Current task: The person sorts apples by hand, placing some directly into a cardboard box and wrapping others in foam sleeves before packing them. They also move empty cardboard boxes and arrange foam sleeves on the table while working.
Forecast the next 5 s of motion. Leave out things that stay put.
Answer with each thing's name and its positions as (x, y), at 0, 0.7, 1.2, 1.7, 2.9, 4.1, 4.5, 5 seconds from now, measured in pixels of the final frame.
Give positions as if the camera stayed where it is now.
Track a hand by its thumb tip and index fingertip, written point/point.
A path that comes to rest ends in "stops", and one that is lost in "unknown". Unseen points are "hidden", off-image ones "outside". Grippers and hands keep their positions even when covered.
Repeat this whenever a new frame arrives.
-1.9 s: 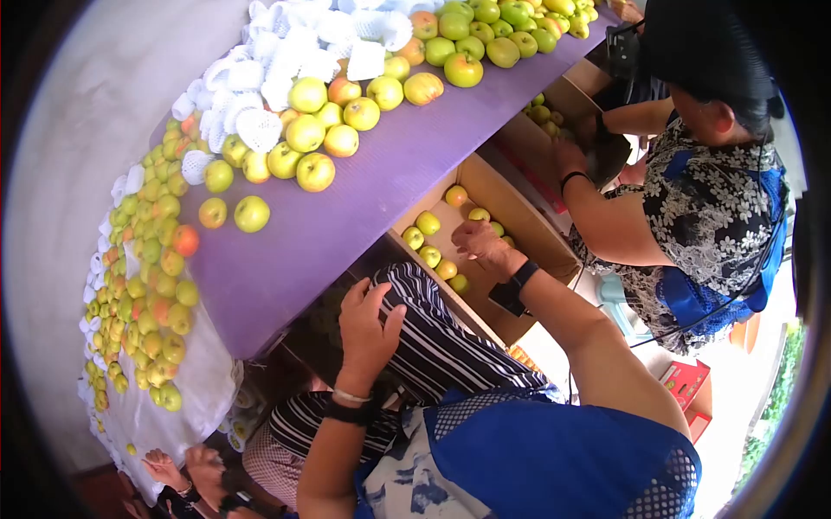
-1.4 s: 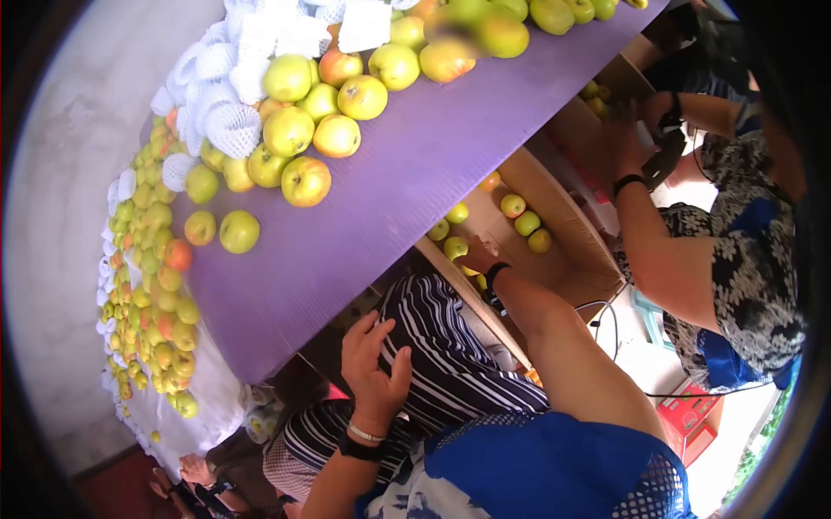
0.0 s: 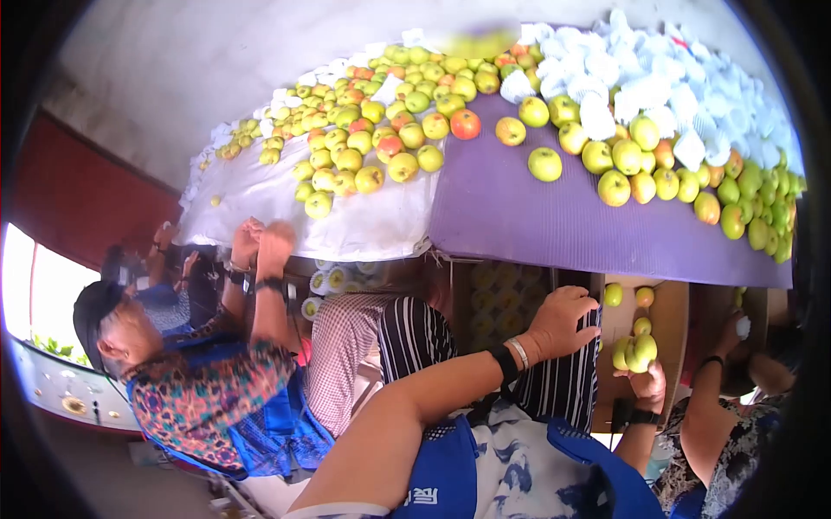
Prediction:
green apple: (644, 346) (410, 311) (314, 234) (312, 214) (310, 195) stops
yellow-green apple: (636, 359) (439, 316) (329, 224) (335, 206) (343, 183) stops
left hand: (594, 334)/(596, 302) (378, 305)/(416, 288) (339, 224)/(317, 224) (346, 207)/(320, 207) (402, 221)/(377, 200) (587, 339)/(593, 313) stops
right hand: (651, 363)/(636, 337) (440, 343)/(448, 296) (473, 334)/(473, 330) (479, 329)/(482, 327) (488, 327)/(483, 325) (631, 353)/(642, 361) (633, 334)/(642, 360) (617, 347)/(628, 358)

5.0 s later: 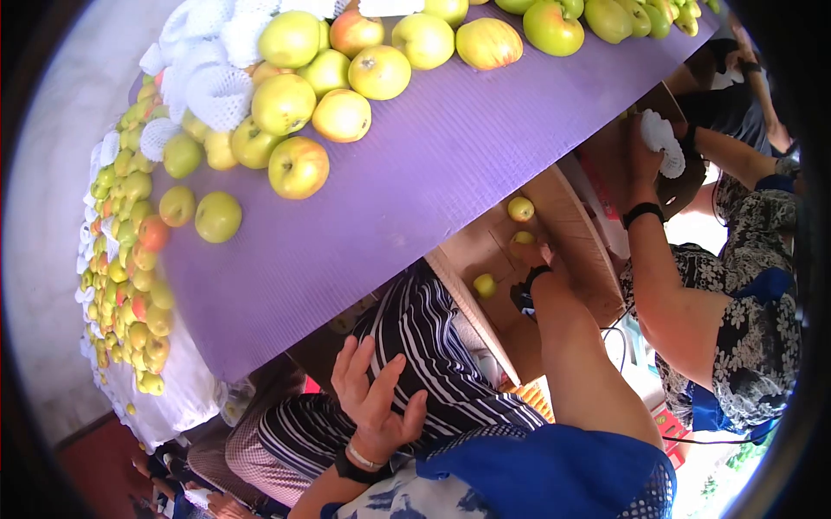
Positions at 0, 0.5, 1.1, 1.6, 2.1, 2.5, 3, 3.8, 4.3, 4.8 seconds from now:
yellow-green apple: (523, 239) (532, 293) (284, 485) (190, 428) (155, 397) hidden hidden hidden hidden hidden
green apple: (526, 277) (513, 305) (269, 488) (171, 443) (158, 390) (152, 377) (157, 380) (157, 388) stops
left hand: (422, 391)/(398, 360) (424, 402)/(399, 377) (249, 491)/(252, 458) (167, 439)/(166, 425) (169, 380)/(155, 388) (161, 367)/(144, 379) (164, 375)/(146, 390) (428, 401)/(416, 384) (421, 395)/(407, 372) (428, 394)/(408, 368)
right hand: (512, 243)/(533, 240) (551, 306)/(525, 283) (299, 507)/(258, 474) (318, 452)/(312, 435) (328, 429)/(329, 412) (323, 426)/(326, 409) (321, 429)/(323, 413) (490, 267)/(492, 249) (455, 238)/(444, 207) (432, 230)/(443, 193)

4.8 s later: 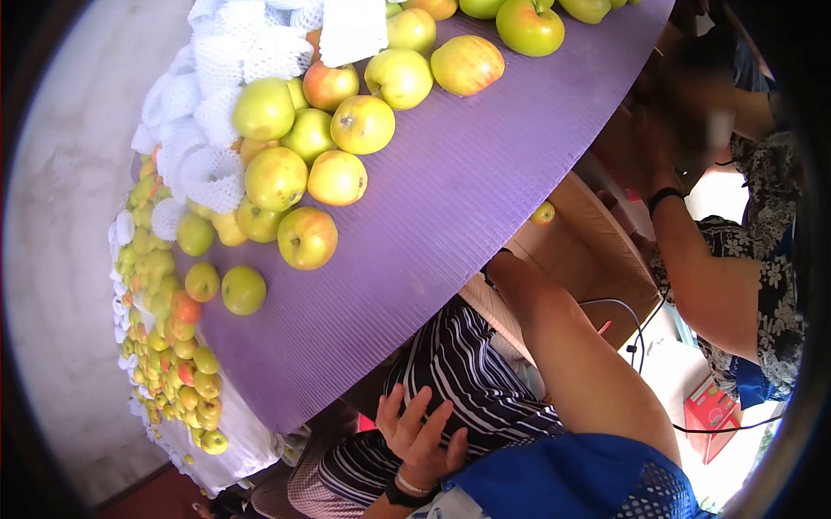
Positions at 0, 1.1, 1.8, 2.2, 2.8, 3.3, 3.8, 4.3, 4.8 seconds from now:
green apple: hidden (404, 446) (246, 470) (227, 451) (216, 442) (218, 435) hidden hidden hidden
green apple: hidden (434, 490) (268, 473) (232, 441) (222, 428) stops
green apple: (523, 313) (523, 313) (523, 313) (523, 313) (523, 313) (523, 313) (523, 313) (523, 313) (516, 297)
left hand: (467, 426)/(446, 405) outside/(384, 493) (246, 489)/(242, 473) (217, 457)/(228, 456) (208, 438)/(225, 454) (216, 439)/(217, 441) (247, 461)/(235, 449) (476, 446)/(470, 434) (465, 444)/(459, 421)
right hand: (456, 251)/(460, 212) outside (381, 513)/(356, 497) (380, 482)/(370, 467) (384, 482)/(373, 467) (380, 483)/(373, 466) (513, 421)/(496, 409) (535, 292)/(535, 289) (510, 286)/(513, 285)

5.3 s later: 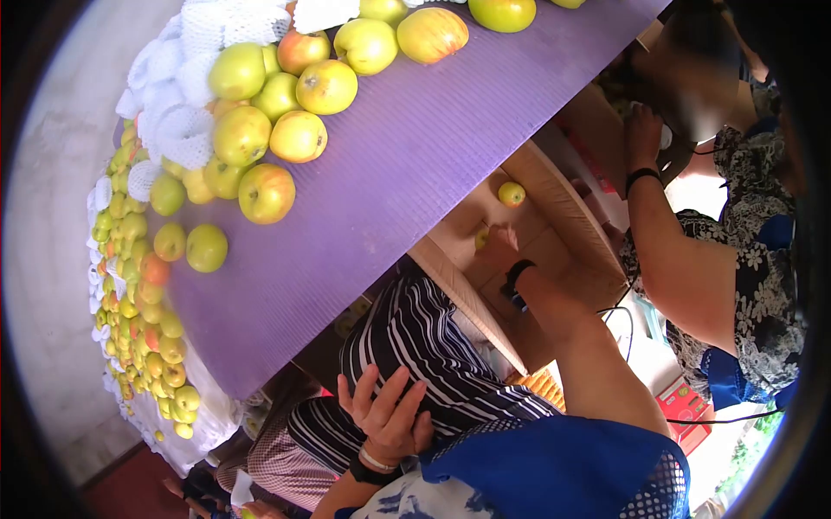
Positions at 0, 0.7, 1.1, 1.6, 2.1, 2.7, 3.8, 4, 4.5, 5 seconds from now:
green apple: (483, 240) (489, 228) (482, 259) (479, 359) outside (211, 434) (170, 408) (158, 398) (143, 372) hidden
yellow-green apple: (512, 193) (501, 209) (494, 234) (510, 288) (292, 447) (190, 417) (185, 404) (185, 404) hidden hidden
left hand: (427, 411)/(420, 387) (424, 414)/(418, 391) (424, 415)/(418, 391) (413, 435)/(403, 416) (270, 490)/(284, 468) (187, 441)/(189, 421) (159, 422)/(158, 408) (153, 405)/(150, 395) (154, 370)/(133, 373) (154, 383)/(135, 391)
right hand: (478, 255)/(484, 239) (491, 249)/(498, 223) (483, 279)/(486, 251) (515, 338)/(492, 308) (343, 516)/(287, 510) (310, 448)/(291, 422) (311, 439)/(299, 419) stops

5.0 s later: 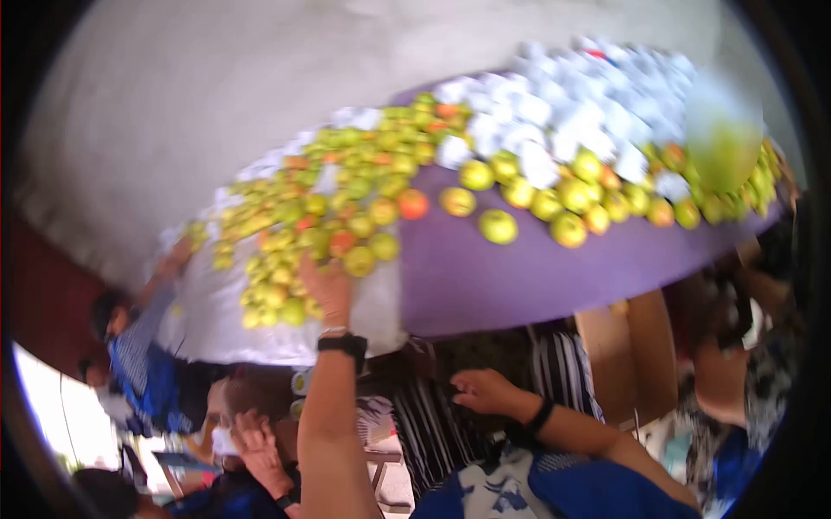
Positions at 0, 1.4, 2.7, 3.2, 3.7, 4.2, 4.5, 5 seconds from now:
yellow apple with orange blush: (618, 306) hidden (626, 368) (431, 386) (345, 302) (343, 294) stops
left hand: (336, 263)/(310, 250) (589, 382)/(581, 357) (578, 382)/(581, 357) (416, 385)/(431, 364) (358, 314)/(340, 290) (352, 313)/(338, 297) (350, 316)/(347, 310) (374, 328)/(365, 319)
right hand: (456, 401)/(453, 383) (602, 315)/(604, 307) (626, 392)/(631, 347) (495, 425)/(498, 380) (627, 397)/(637, 382) (628, 418)/(624, 421) (613, 422)/(610, 422) (629, 427)/(629, 424)

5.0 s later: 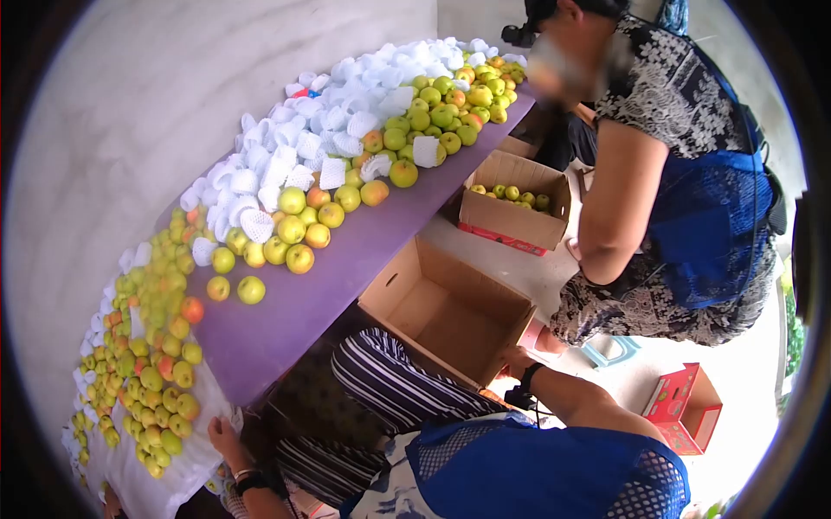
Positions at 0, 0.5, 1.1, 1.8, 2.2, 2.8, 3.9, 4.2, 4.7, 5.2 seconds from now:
brown and red cardboard box: (448, 314) (468, 309) (501, 316) (524, 251) (419, 158) (157, 329) (68, 373) (69, 331) (94, 310) (117, 319)
left hand: (222, 419)/(214, 417) (227, 421)/(222, 418) (231, 419)/(226, 417) (232, 416)/(227, 415) (264, 413)/(247, 384) (222, 448)/(214, 421) (71, 395)/(81, 389) (75, 359)/(87, 356) (109, 333)/(92, 330) (170, 375)/(175, 367)
right hand: (494, 356)/(493, 354) (516, 351)/(513, 355) (551, 378)/(548, 373) (586, 363)/(576, 341) (557, 298)/(543, 264) (345, 329)/(326, 312) (388, 400)/(388, 399) (394, 397)/(398, 396) (391, 402)/(398, 395) (414, 424)/(413, 417)

